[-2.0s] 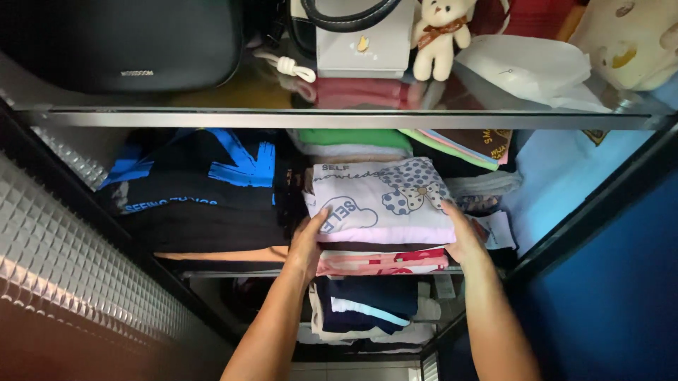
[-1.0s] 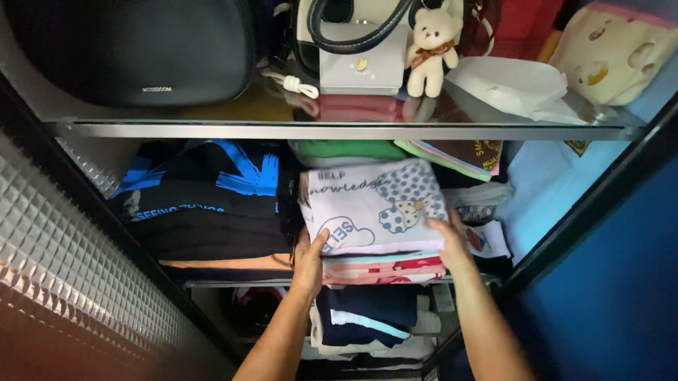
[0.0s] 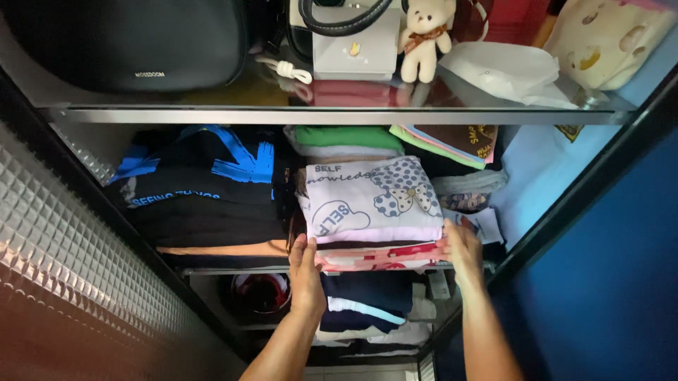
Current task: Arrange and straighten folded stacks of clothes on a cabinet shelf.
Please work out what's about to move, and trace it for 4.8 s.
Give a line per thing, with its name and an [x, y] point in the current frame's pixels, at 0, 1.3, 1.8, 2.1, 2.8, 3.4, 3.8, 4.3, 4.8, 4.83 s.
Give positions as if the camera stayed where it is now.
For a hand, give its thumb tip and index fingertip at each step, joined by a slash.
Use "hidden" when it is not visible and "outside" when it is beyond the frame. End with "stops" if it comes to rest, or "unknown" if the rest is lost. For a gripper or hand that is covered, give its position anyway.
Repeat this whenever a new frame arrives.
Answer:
left hand: [309, 242]/[304, 234] [338, 265]/[311, 230] [321, 250]/[318, 245] [317, 252]/[315, 246] [298, 232]/[316, 237] [314, 212]/[327, 214] [316, 208]/[326, 212] [314, 197]/[319, 191] [326, 212]/[321, 199] [325, 213]/[318, 203]
right hand: [450, 224]/[444, 233] [432, 226]/[423, 226] [427, 223]/[421, 224] [427, 222]/[424, 220] [439, 234]/[431, 234] [428, 249]/[428, 240] [440, 218]/[433, 209] [439, 195]/[432, 174] [438, 210]/[436, 184] [437, 211]/[434, 188]

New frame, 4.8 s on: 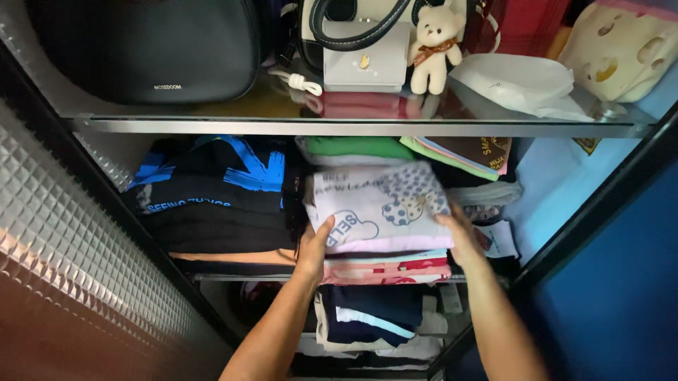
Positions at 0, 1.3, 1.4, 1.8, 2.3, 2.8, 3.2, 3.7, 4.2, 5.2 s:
left hand: [329, 218]/[323, 208] [321, 232]/[325, 233] [322, 225]/[328, 224] [331, 209]/[331, 208] [334, 214]/[325, 204] [321, 252]/[312, 241] [324, 250]/[322, 240] [329, 199]/[324, 192] [330, 199]/[316, 183] [358, 197]/[349, 181]
right hand: [442, 218]/[440, 195] [465, 226]/[459, 225] [463, 219]/[454, 218] [441, 207]/[433, 209] [443, 208]/[446, 191] [445, 231]/[454, 232] [447, 221]/[449, 222] [428, 193]/[440, 172] [430, 195]/[437, 173] [394, 193]/[395, 181]

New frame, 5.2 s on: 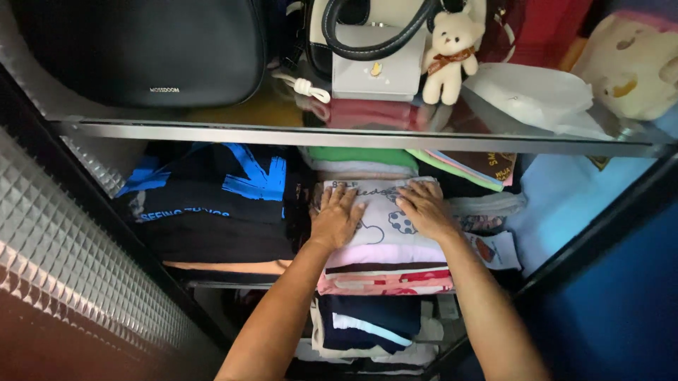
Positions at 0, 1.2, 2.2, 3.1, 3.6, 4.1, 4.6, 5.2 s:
folded stack topped by white butterfly-print shirt: [381, 220] [383, 223] [388, 233] stops
folded light blue and red shirts: [369, 113] [369, 113] [368, 96] [360, 105] [365, 106] [383, 109] [378, 131] [391, 166]
folded red shirt: hidden hidden hidden hidden [368, 126] [384, 131] [379, 164] [392, 201]
left hand: [363, 207]/[353, 190] [364, 210]/[355, 193] [312, 101]/[312, 98] [308, 104]/[314, 105] [307, 100]/[316, 104] [317, 104]/[321, 119] [308, 118]/[318, 119] [328, 148]/[324, 140]
right hand: [399, 203]/[400, 190] [403, 208]/[400, 195] [407, 119]/[425, 95] [407, 117]/[422, 99] [419, 117]/[434, 103] [454, 98]/[449, 100] [439, 125]/[442, 125] [450, 155]/[447, 130]

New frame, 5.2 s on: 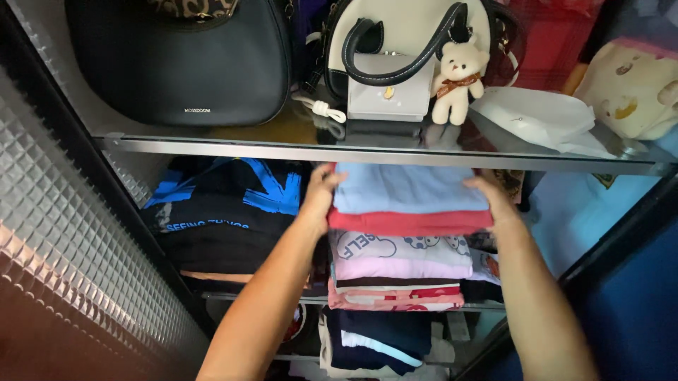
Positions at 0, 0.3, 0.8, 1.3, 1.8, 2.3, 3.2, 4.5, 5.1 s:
folded light blue and red shirts: [408, 194] [407, 204] [404, 211] [403, 205] [404, 211] [402, 213] [408, 215] [408, 195] [384, 138]
folded red shirt: [408, 228] [407, 243] [403, 249] [404, 241] [404, 250] [397, 239] stops
left hand: [344, 175]/[340, 166] [348, 198]/[340, 184] [347, 205]/[351, 212] [348, 204]/[343, 193] [347, 212]/[342, 201] [338, 247]/[330, 231] [335, 229]/[337, 216] [351, 184]/[343, 164] [333, 126]/[336, 128]
right hand: [466, 182]/[462, 157] [463, 204]/[462, 178] [458, 213]/[452, 192] [459, 204]/[452, 187] [458, 214]/[452, 191] [476, 235]/[481, 209] [466, 245]/[481, 226] [464, 202]/[475, 156] [446, 129]/[456, 111]

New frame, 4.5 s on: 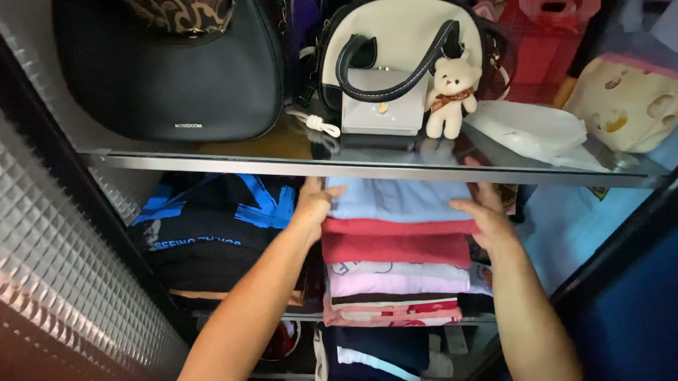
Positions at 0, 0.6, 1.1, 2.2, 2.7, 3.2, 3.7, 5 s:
folded light blue and red shirts: [398, 199] [375, 148] [381, 142] [365, 150] [373, 147] stops
folded red shirt: [395, 248] [395, 248] [395, 248] [395, 248] [395, 248] [390, 232] stops
left hand: [344, 189]/[335, 170] [326, 133]/[329, 135] [330, 133]/[327, 132] [339, 149]/[333, 144] [362, 153]/[354, 138] [363, 253]/[358, 221] [350, 237]/[354, 223] [391, 248]/[380, 215]
right hand: [453, 206]/[463, 162] [435, 136]/[444, 118] [422, 133]/[431, 117] [379, 134]/[384, 120] [386, 183]/[383, 165] [384, 230]/[379, 208] [407, 255]/[384, 219] [432, 265]/[420, 222]

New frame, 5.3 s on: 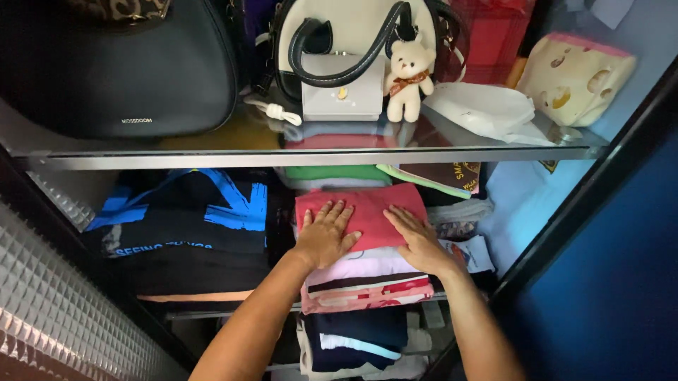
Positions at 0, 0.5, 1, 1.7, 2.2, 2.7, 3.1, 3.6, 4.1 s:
folded red shirt: [362, 217] [370, 219] [370, 235] stops
folded multicolor stack with brown top: [436, 176] [436, 176] [440, 178] [435, 168] [436, 169] [437, 168] [443, 183] [441, 195] [402, 206]
left hand: [360, 236]/[350, 206] [371, 208]/[355, 191] [396, 161]/[392, 156] [380, 164]/[385, 172] [381, 162]/[385, 171] [382, 159]/[387, 166] [382, 158]/[388, 163] [390, 164]/[399, 171] [355, 178]/[357, 175]
right hand: [402, 247]/[388, 210] [451, 193]/[454, 181] [474, 191]/[481, 184] [471, 185]/[470, 186] [486, 183]/[480, 190] [483, 176]/[479, 178] [495, 176]/[485, 172] [492, 192]/[493, 156] [460, 204]/[448, 179]

